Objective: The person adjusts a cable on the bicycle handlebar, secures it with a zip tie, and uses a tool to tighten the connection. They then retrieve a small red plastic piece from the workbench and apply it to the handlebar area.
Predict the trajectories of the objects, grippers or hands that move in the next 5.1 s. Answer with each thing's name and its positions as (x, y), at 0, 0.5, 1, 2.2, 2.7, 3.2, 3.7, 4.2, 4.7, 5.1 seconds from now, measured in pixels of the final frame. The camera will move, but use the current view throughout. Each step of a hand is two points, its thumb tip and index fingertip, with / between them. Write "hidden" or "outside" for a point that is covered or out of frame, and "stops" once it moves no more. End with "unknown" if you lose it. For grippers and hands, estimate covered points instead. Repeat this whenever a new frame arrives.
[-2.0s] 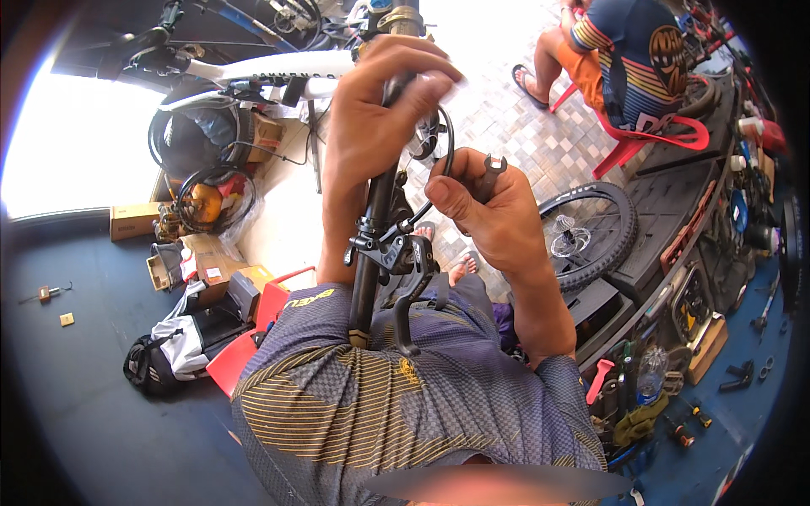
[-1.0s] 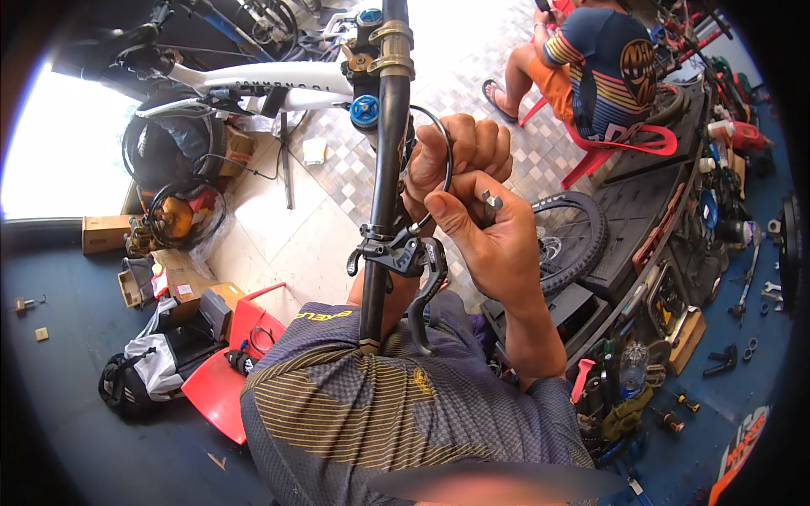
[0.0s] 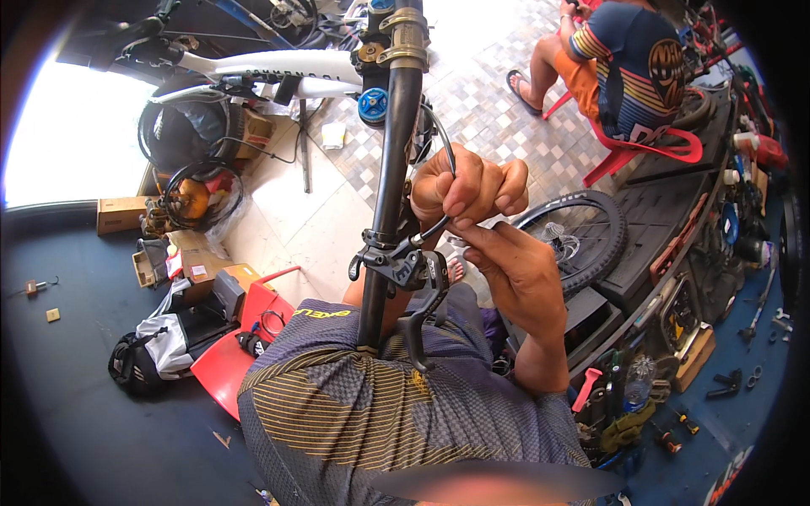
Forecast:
small open-end wrench: (456, 230) (446, 229) (445, 238) (455, 227) (468, 230) (483, 234) (500, 238) (487, 222) stops
left hand: (431, 180)/(443, 217) (431, 185)/(442, 215) (427, 185)/(442, 216) (428, 187)/(444, 215) (424, 207)/(436, 212) (430, 197)/(441, 212) (420, 188)/(442, 214) (402, 150)/(403, 157) (475, 185)/(415, 168) (465, 188)/(413, 180)
right hand: (473, 252)/(457, 226) (458, 233)/(454, 215) (448, 250)/(444, 222) (462, 241)/(452, 214) (453, 227)/(440, 202) (442, 225)/(437, 204) (443, 233)/(440, 224) (419, 224)/(415, 234) (417, 224)/(414, 226) (419, 228)/(413, 208)

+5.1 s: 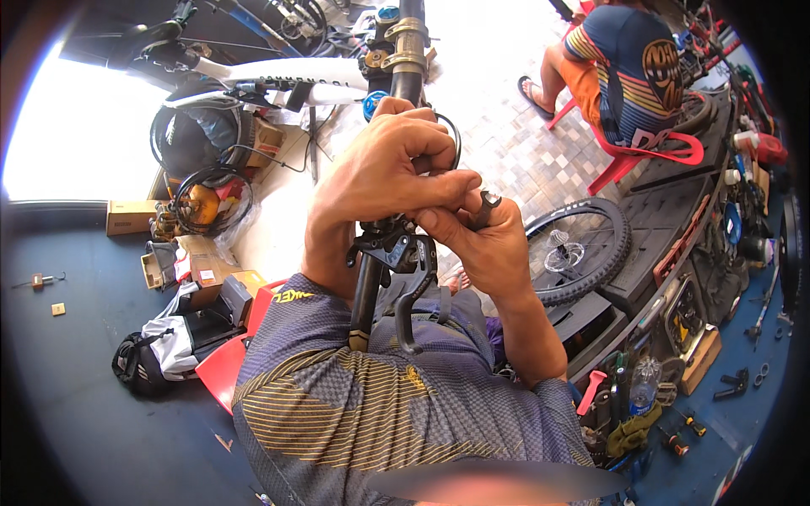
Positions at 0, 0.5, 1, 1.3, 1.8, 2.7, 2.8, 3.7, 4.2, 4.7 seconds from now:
small open-end wrench: (483, 211) (440, 218) hidden hidden hidden hidden hidden hidden (424, 227) hidden
left hand: (463, 182)/(416, 174) (466, 189)/(425, 184) (466, 187)/(419, 176) (465, 188)/(428, 182) (466, 190)/(430, 183) (466, 182)/(419, 178) (465, 183)/(418, 177) (464, 189)/(412, 178) (465, 189)/(423, 185) (463, 186)/(423, 183)
right hand: (421, 218)/(416, 200) (442, 215)/(433, 199) (420, 198)/(423, 180) (416, 207)/(419, 188) (413, 207)/(413, 192) (442, 201)/(441, 183) (433, 200)/(434, 182) (415, 208)/(415, 195) (426, 231)/(423, 210) (443, 204)/(440, 187)

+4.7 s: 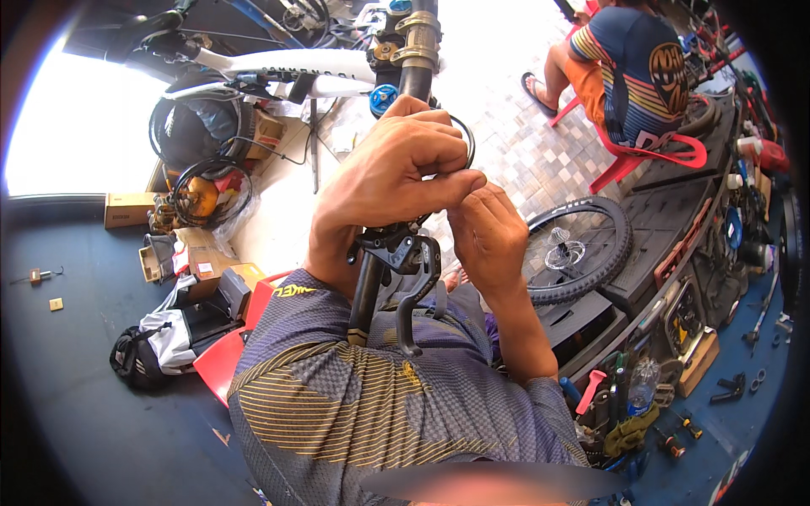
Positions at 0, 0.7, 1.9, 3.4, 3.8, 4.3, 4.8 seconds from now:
right hand: (451, 202)/(449, 185) (432, 205)/(429, 188) (432, 204)/(437, 193) (423, 214)/(429, 194) (425, 219)/(431, 193) (438, 251)/(448, 244) (454, 208)/(452, 194)

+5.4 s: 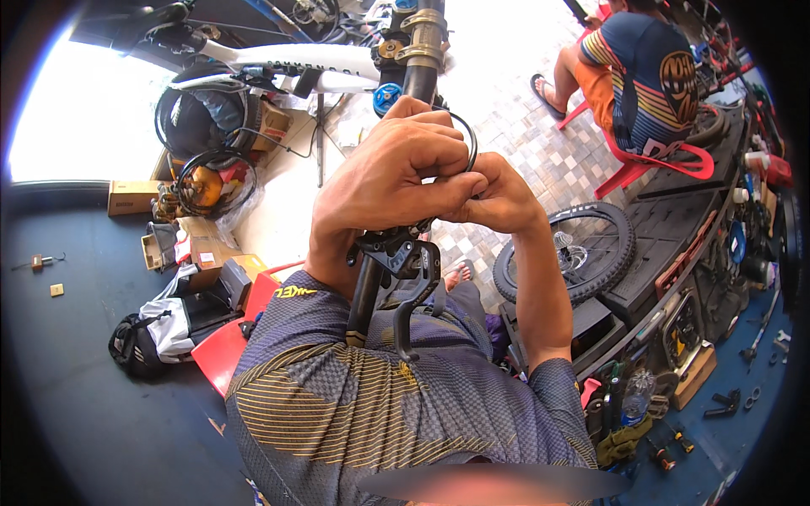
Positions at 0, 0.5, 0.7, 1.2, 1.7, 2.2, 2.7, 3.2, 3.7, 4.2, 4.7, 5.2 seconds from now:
small open-end wrench: hidden hidden (472, 205) (434, 239) (475, 211) hidden hidden hidden hidden (422, 248) hidden hidden
left hand: (471, 189)/(431, 183) (473, 189)/(431, 182) (470, 187)/(429, 183) (473, 190)/(426, 183) (461, 198)/(419, 186) (460, 203)/(424, 193) (458, 202)/(426, 193) (463, 201)/(428, 194) stops
right hand: (440, 212)/(435, 199) (436, 209)/(428, 201) (437, 223)/(427, 206) (438, 247)/(433, 240) (445, 224)/(445, 209) (432, 226)/(421, 197) (430, 221)/(418, 200) (426, 224)/(416, 201) (417, 226)/(415, 204) (431, 260)/(430, 242) (433, 225)/(433, 211) (431, 216)/(423, 197)

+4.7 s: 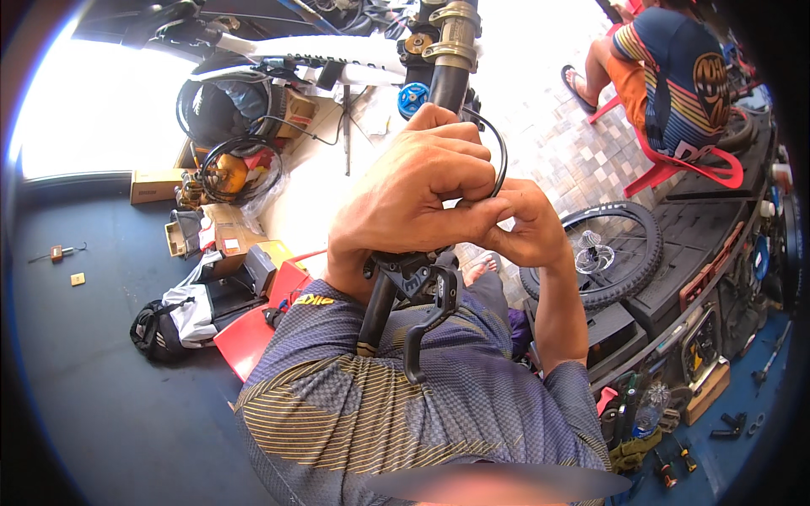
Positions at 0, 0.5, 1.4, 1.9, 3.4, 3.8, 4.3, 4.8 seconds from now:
right hand: (464, 237)/(464, 221) (462, 228)/(454, 208) (445, 237)/(441, 212) (462, 269)/(462, 252) (463, 234)/(450, 210) (462, 235)/(450, 208) (448, 239)/(443, 216) (453, 263)/(459, 257)

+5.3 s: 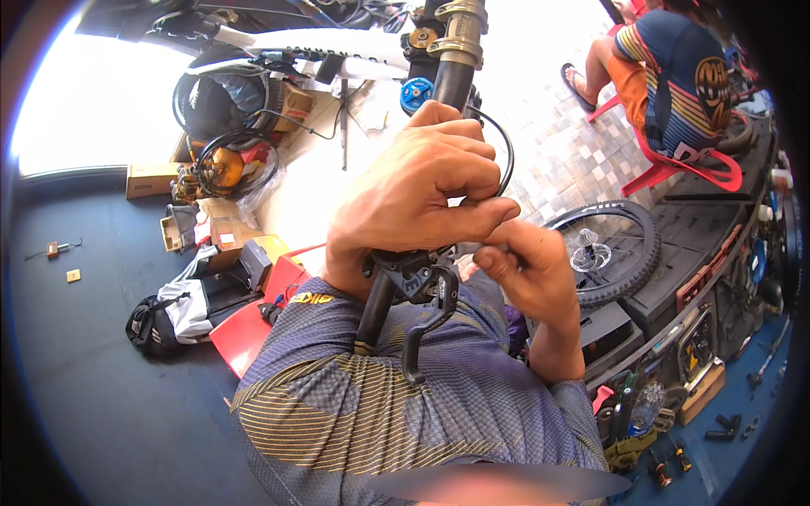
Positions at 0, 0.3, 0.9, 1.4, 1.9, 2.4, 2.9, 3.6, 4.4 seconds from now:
small open-end wrench: (476, 248) hidden hidden hidden hidden hidden (489, 248) stops
right hand: (471, 256)/(476, 241) (462, 232)/(462, 210) (459, 227)/(456, 204) (456, 225)/(457, 207) (449, 232)/(444, 206) (442, 249)/(447, 230) (450, 255)/(446, 241) (453, 258)/(449, 241) (461, 258)/(453, 239)

